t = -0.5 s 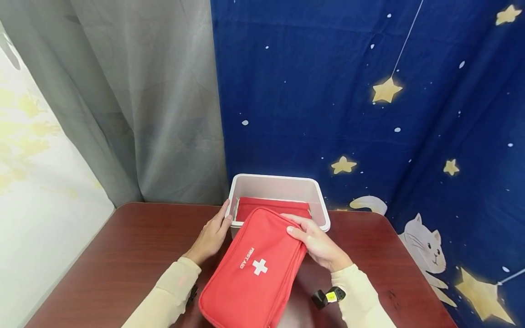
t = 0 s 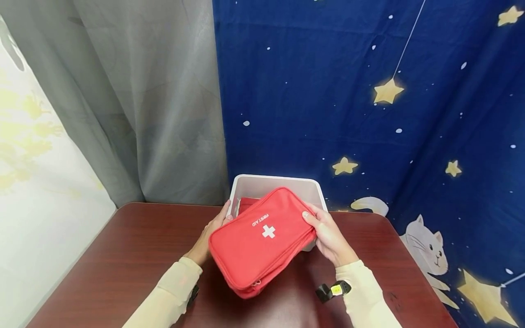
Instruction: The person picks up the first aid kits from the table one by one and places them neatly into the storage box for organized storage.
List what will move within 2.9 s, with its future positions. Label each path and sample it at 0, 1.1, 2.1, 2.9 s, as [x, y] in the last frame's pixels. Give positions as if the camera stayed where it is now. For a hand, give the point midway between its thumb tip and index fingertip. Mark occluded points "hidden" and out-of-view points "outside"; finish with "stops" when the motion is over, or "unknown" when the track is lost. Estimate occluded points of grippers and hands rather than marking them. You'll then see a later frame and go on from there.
red first aid kit: [263, 240] [282, 206] [280, 203] [276, 203]
right hand: [295, 208] [316, 196] [312, 197] [303, 196]

